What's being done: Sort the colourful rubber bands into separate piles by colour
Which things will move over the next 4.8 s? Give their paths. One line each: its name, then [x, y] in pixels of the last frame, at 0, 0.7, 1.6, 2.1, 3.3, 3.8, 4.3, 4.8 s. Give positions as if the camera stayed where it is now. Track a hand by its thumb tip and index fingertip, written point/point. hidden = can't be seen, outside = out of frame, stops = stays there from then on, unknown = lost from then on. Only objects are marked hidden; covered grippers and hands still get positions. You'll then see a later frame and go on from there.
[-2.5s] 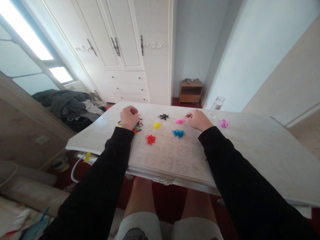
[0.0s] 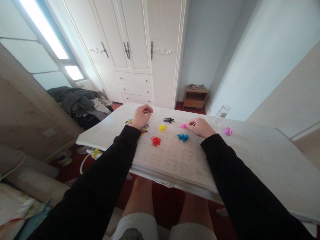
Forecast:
yellow rubber band: hidden hidden hidden hidden [159, 121] [175, 114] [174, 121] [174, 121]
left hand: [149, 114]/[152, 112] [145, 130]/[145, 130] [146, 129]/[147, 131] [144, 127]/[143, 129] [159, 122]/[158, 123] [175, 115]/[175, 115] [175, 119]/[174, 121] [174, 120]/[173, 121]
right hand: [187, 125]/[187, 128] [187, 125]/[187, 128] [186, 126]/[187, 128] [186, 126]/[186, 128] [185, 125]/[185, 127] [184, 119]/[184, 121] [175, 121]/[177, 124] [180, 122]/[180, 125]

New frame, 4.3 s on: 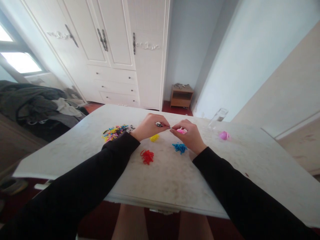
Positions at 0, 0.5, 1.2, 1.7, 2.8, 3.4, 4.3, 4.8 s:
blue rubber band: [170, 129] [173, 128] [181, 144] hidden hidden hidden hidden hidden
left hand: [170, 127]/[169, 128] [170, 127]/[167, 128] [169, 126]/[167, 126] [170, 128]/[167, 127] [164, 123]/[162, 119] [157, 113]/[157, 118] [156, 114]/[157, 117] [157, 116]/[159, 116]
right hand: [171, 129]/[172, 132] [176, 129]/[177, 133] [184, 144]/[185, 145] [176, 139]/[173, 136] [177, 133]/[171, 126] [165, 148]/[157, 144] [164, 152]/[157, 150] [167, 145]/[164, 146]

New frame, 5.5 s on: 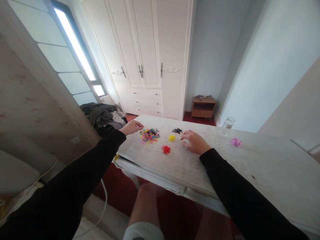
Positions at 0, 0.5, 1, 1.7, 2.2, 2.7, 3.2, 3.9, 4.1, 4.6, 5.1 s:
blue rubber band: hidden hidden hidden hidden hidden hidden hidden [171, 142] [181, 134] [185, 132] [186, 139]
left hand: [144, 129]/[143, 129] [143, 131]/[142, 131] [143, 131]/[140, 131] [142, 132]/[139, 130] [153, 140]/[154, 141] [154, 140]/[155, 143] [151, 137]/[153, 140] [172, 146]/[171, 144] [182, 137]/[180, 134] [185, 135]/[185, 131] [175, 136]/[177, 136]
right hand: [182, 142]/[181, 142] [184, 141]/[182, 142] [183, 142]/[181, 144] [182, 143]/[181, 145] [182, 143]/[180, 145] [182, 144]/[180, 145] [181, 144]/[180, 145] [184, 141]/[182, 142] [187, 135]/[186, 137] [186, 133]/[186, 135] [188, 137]/[187, 138]

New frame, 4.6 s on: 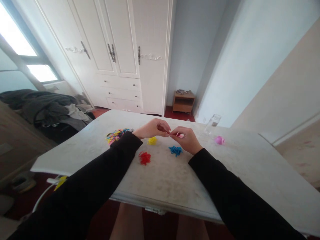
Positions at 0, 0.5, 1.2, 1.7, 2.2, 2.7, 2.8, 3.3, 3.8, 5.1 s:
blue rubber band: [170, 133] [170, 141] [175, 145] [171, 147] hidden hidden hidden hidden hidden hidden
left hand: [169, 137]/[169, 132] [157, 138]/[160, 138] [161, 139]/[161, 139] [161, 139]/[161, 138] [161, 137]/[161, 137] [136, 122]/[135, 122] [134, 134]/[133, 134] [132, 141]/[132, 143] [132, 140]/[129, 142] [130, 133]/[128, 134]
right hand: [171, 134]/[170, 136] [173, 139]/[172, 140] [178, 143]/[179, 146] [172, 143]/[172, 149] [169, 138]/[172, 146] [172, 133]/[172, 142] [172, 134]/[172, 142] [173, 133]/[173, 142] [171, 135]/[173, 144] [170, 137]/[172, 146]

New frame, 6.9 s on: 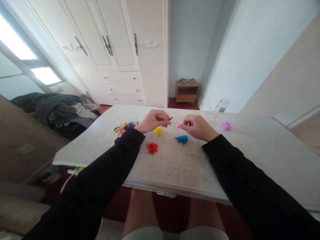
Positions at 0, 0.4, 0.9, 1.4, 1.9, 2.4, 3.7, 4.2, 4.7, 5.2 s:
red rubber band: [166, 125] [167, 127] [166, 127] [166, 127] [157, 144] [154, 147] hidden hidden hidden hidden
left hand: [173, 124]/[169, 121] [173, 125]/[172, 121] [173, 125]/[173, 121] [172, 124]/[171, 120] [171, 119]/[168, 117] [171, 121]/[169, 118] [167, 113]/[165, 111] [163, 114]/[164, 112] [163, 116]/[164, 114] [161, 114]/[161, 113]
right hand: [182, 126]/[186, 130] [176, 126]/[177, 129] [170, 134]/[165, 131] [172, 132]/[167, 131] [162, 149]/[159, 151] [163, 144]/[160, 145] [173, 127]/[170, 123] [186, 118]/[181, 118] [179, 127]/[178, 126] [181, 125]/[179, 124]

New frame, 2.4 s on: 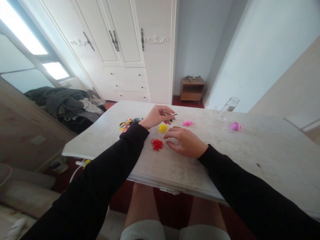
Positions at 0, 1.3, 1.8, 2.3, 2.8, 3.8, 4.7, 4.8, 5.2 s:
left hand: [177, 118]/[174, 115] [172, 110]/[171, 109] [169, 111]/[170, 109] [169, 113]/[170, 111] [167, 111]/[167, 110] [149, 112]/[152, 111] [141, 115]/[145, 111] unknown
right hand: [168, 141]/[165, 142] [178, 125]/[175, 121] [192, 116]/[186, 116] [184, 125]/[183, 123] [186, 123]/[184, 122] [192, 117]/[188, 118] [189, 117]/[186, 119] stops

